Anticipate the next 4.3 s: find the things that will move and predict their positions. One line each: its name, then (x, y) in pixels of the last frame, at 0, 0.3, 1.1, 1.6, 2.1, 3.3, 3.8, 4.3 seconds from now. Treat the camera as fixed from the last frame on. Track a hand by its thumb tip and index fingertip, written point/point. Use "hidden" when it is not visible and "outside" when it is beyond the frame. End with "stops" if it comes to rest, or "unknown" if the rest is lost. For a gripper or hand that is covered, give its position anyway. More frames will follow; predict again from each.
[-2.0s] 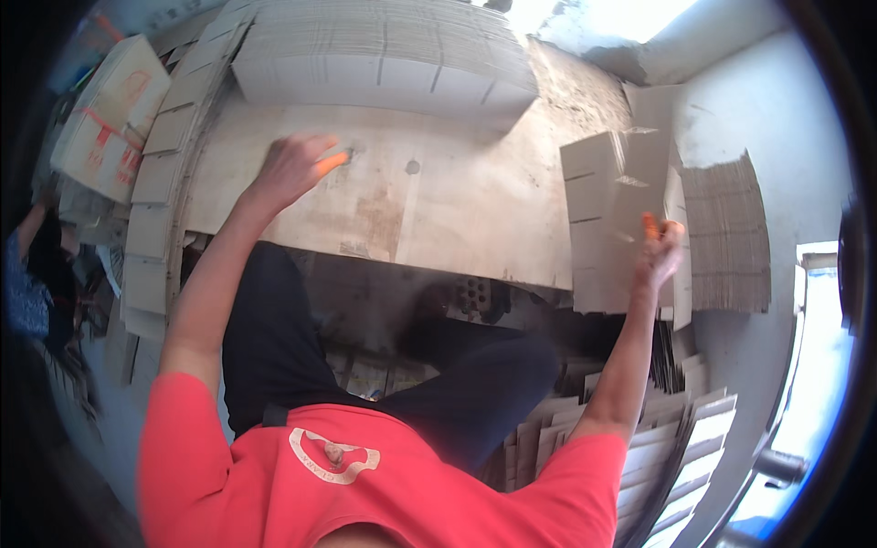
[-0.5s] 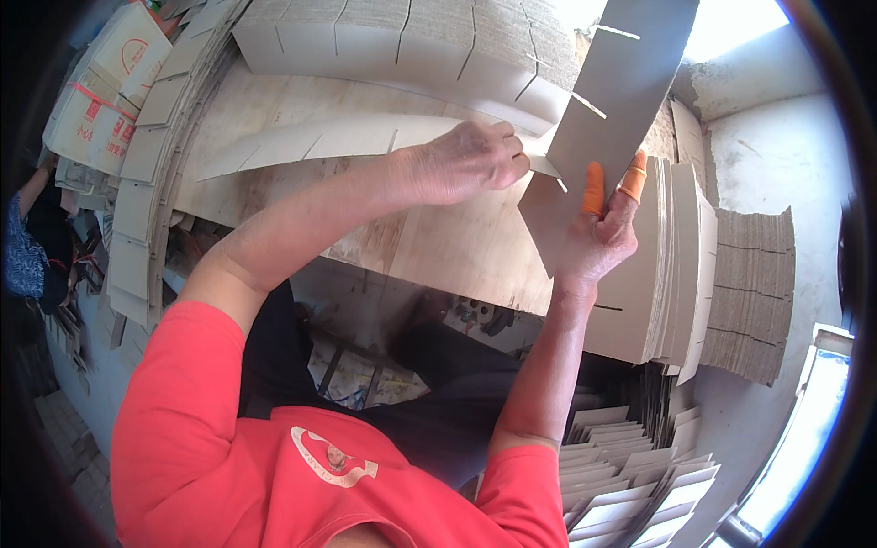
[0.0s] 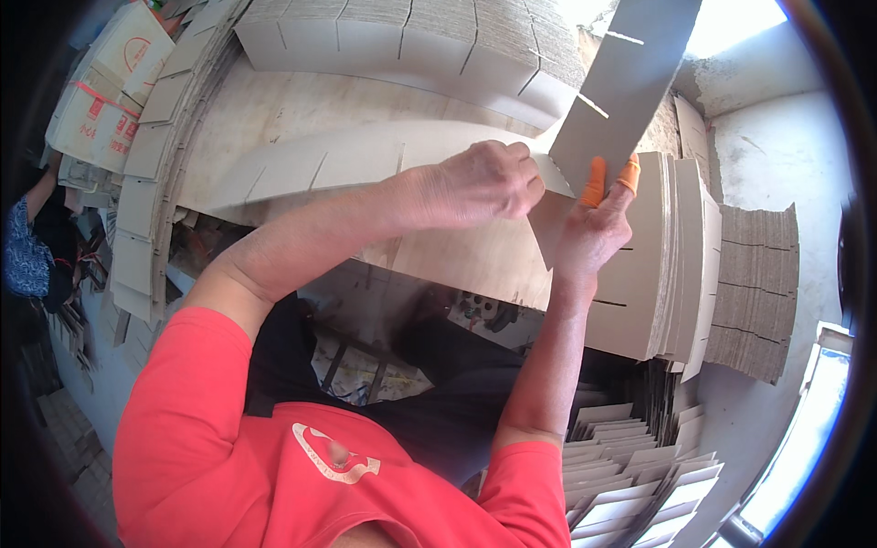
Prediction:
short slotted cardboard strip: (606, 123) (620, 114) (597, 96) (589, 95) (571, 140) (574, 127) (551, 165) (526, 185)
long slotted cardboard strip: (377, 153) (370, 152) (439, 184) (425, 195) (423, 212) (408, 233) (387, 256) (384, 259)
long slotted cardboard strip: hidden hidden (400, 44) (376, 70) (391, 81) (399, 157) (374, 200) (376, 207)
long slotted cardboard strip: hidden hidden hidden hidden hidden (375, 49) (383, 75) (375, 105)
left hand: (501, 190)/(511, 186) (494, 186)/(502, 182) (488, 58)/(490, 51) (492, 72)/(491, 74) (521, 117)/(519, 118) (486, 55)/(484, 49) (506, 88)/(501, 87) (488, 123)/(484, 114)
right hand: (598, 172)/(639, 152) (586, 186)/(620, 163) (557, 180)/(611, 152) (551, 181)/(607, 153) (558, 191)/(594, 162) (550, 215)/(593, 185) (541, 252)/(576, 205) (552, 272)/(558, 206)

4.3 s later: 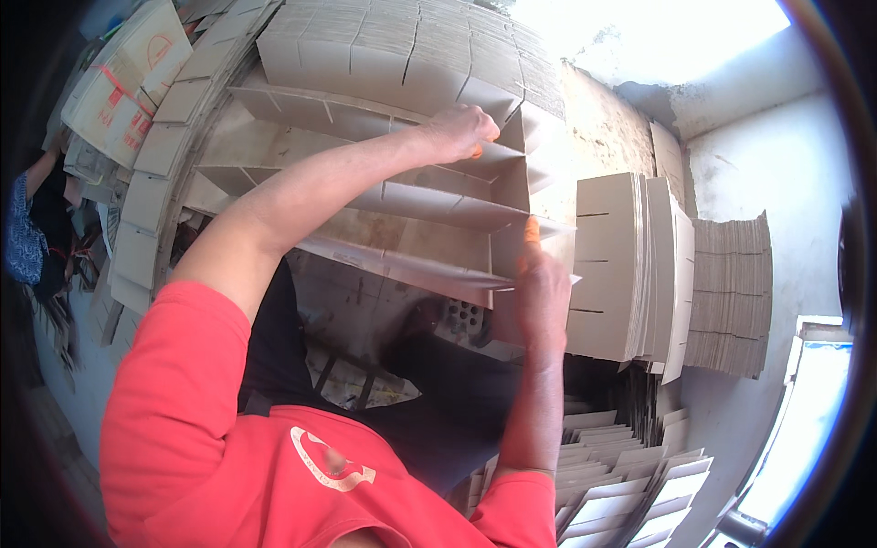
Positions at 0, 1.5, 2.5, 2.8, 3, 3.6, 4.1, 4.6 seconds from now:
short slotted cardboard strip: (510, 199) (516, 247) stops
long slotted cardboard strip: (384, 263) (359, 246) (337, 230) (327, 228) (327, 229) (355, 253) (355, 253) (366, 256)
long slotted cardboard strip: (397, 200) (359, 182) stops
long slotted cardboard strip: (384, 126) (317, 145) (317, 145) (317, 145) (317, 145) (363, 129) (372, 119) (372, 119)
short slotted cardboard strip: (606, 263) (622, 207) (510, 212) (490, 209) (477, 208) (460, 228) stops
short slotted cardboard strip: hidden hidden hidden hidden hidden (597, 270) (611, 259) (542, 213)
left hand: (477, 148)/(474, 140) (389, 253)/(393, 221) (406, 236)/(403, 231) (408, 234)/(404, 231) (411, 234)/(406, 233) (420, 183)/(425, 149) (363, 248)/(365, 209) (360, 256)/(362, 236)
right hand: (533, 278)/(538, 220) (654, 250)/(669, 228) (554, 228)/(561, 191) (521, 224)/(525, 201) (504, 218)/(506, 210) (527, 227)/(526, 220) (622, 292)/(643, 285) (595, 242)/(623, 209)

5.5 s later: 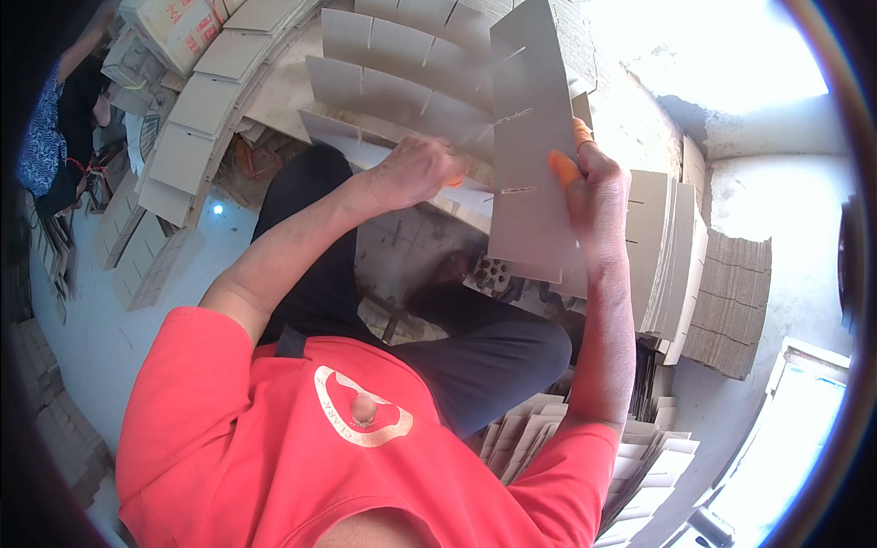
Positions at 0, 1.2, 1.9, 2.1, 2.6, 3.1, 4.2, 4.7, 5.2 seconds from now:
long slotted cardboard strip: (466, 196) (473, 182) (477, 185) (482, 198) (482, 198) (482, 198) (444, 178) (428, 180) (436, 173)
long slotted cardboard strip: (455, 68) (455, 68) (455, 68) (480, 76) (469, 81) (495, 99) (480, 85) stops
short slotted cardboard strip: (532, 141) (505, 138) (504, 139) (502, 135) (499, 147) (505, 159) stops
short slotted cardboard strip: hidden hidden hidden hidden hidden (642, 231) (522, 127) (463, 120) (448, 122)
left hand: (444, 173)/(445, 176) (455, 174)/(455, 170) (466, 168)/(464, 161) (484, 75)/(482, 67) (463, 58)/(480, 58) (469, 66)/(490, 61) (410, 164)/(414, 156) (408, 161)/(415, 157) (418, 155)/(422, 154)
right hand: (562, 160)/(577, 126) (532, 162)/(535, 149) (517, 171)/(518, 172) (512, 179)/(512, 167) (502, 190)/(505, 164) (644, 251)/(660, 243) (548, 181)/(586, 129) (483, 159)/(501, 97) (462, 167)/(467, 122)

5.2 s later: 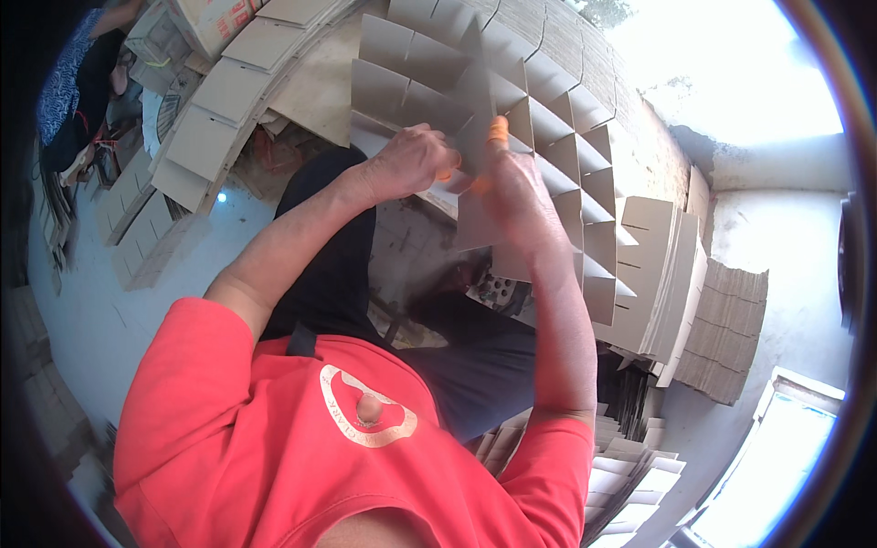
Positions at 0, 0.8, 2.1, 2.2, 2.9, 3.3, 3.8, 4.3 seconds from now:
long slotted cardboard strip: (459, 185) (497, 209) (405, 157) (403, 156) (396, 161) (398, 158) (395, 162) (509, 200)
short slotted cardboard strip: (477, 137) (458, 122) stops
short slotted cardboard strip: (639, 271) (636, 269) (427, 93) (421, 93) (407, 87) (401, 88) (411, 89) (416, 84)
left hand: (444, 165)/(447, 164) (412, 169)/(436, 136) (399, 143)/(401, 131) (399, 143)/(403, 131) (406, 145)/(403, 132) (404, 137)/(407, 128) (407, 140)/(410, 131) (408, 146)/(410, 136)
right hand: (486, 182)/(495, 139) (635, 307)/(655, 308) (478, 124)/(503, 72) (467, 125)/(492, 77) (455, 126)/(473, 78) (441, 120)/(451, 83) (444, 124)/(450, 111) (426, 148)/(458, 104)

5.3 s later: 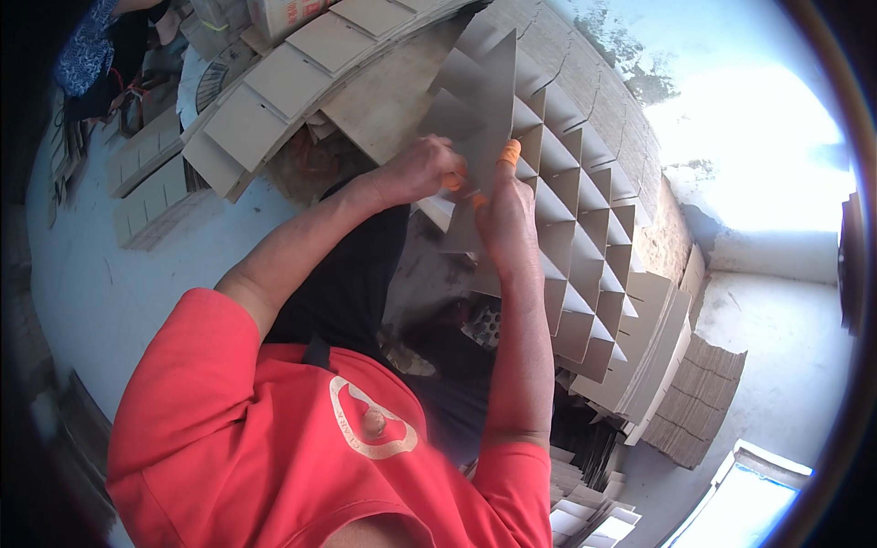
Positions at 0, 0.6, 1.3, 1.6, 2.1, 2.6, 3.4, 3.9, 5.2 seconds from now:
long slotted cardboard strip: (548, 267) (463, 195) (535, 258) (535, 258) (535, 258) (535, 258) (509, 214) outside hidden
short slotted cardboard strip: (486, 144) (484, 155) (483, 149) (486, 150) (484, 148) (483, 161) hidden hidden hidden
short slotted cardboard strip: hidden hidden hidden hidden hidden hidden (636, 325) (633, 321) (699, 315)
left hand: (454, 179)/(458, 176) (454, 178)/(458, 174) (472, 95)/(484, 88) (459, 76)/(488, 79) (464, 67)/(481, 69) (472, 76)/(486, 78) (501, 162)/(539, 154) (385, 23)/(395, 6) (601, 166)/(614, 152)
right hand: (484, 200)/(511, 153) (488, 204)/(514, 150) (472, 218)/(505, 171) (471, 226)/(506, 176) (481, 226)/(508, 169) (477, 234)/(497, 181) (540, 258)/(558, 236) (650, 298)/(667, 289) (672, 347)/(669, 352)

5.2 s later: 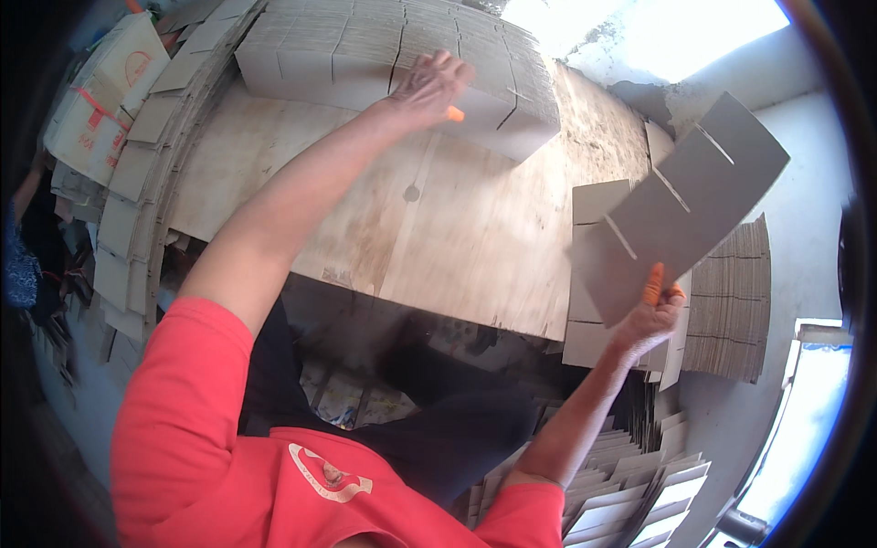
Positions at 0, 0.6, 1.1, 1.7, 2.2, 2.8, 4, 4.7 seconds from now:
short slotted cardboard strip: (678, 208) (588, 133) (562, 140) (565, 131) (554, 145) (538, 174) (528, 190) (511, 223)
long slotted cardboard strip: (377, 93) (376, 107) (375, 162) (411, 188) (409, 198) (396, 223) (379, 250) (381, 279)
long slotted cardboard strip: hidden hidden hidden (382, 83) (379, 99) (391, 134) (403, 199) (395, 207)
long slotted cardboard strip: hidden hidden hidden hidden hidden hidden (382, 99) (373, 146)
left hand: (458, 101)/(461, 77) (468, 132)/(470, 131) (490, 208)/(488, 202) (472, 96)/(477, 90) (492, 122)/(493, 124) (504, 169)/(496, 152) (489, 112)/(487, 111) (482, 141)/(478, 132)
right hand: (659, 269)/(659, 276) (578, 201)/(596, 193) (544, 209)/(565, 190) (538, 210)/(580, 186) (541, 210)/(565, 187) (529, 239)/(557, 210) (522, 281)/(544, 241) (524, 303)/(543, 254)

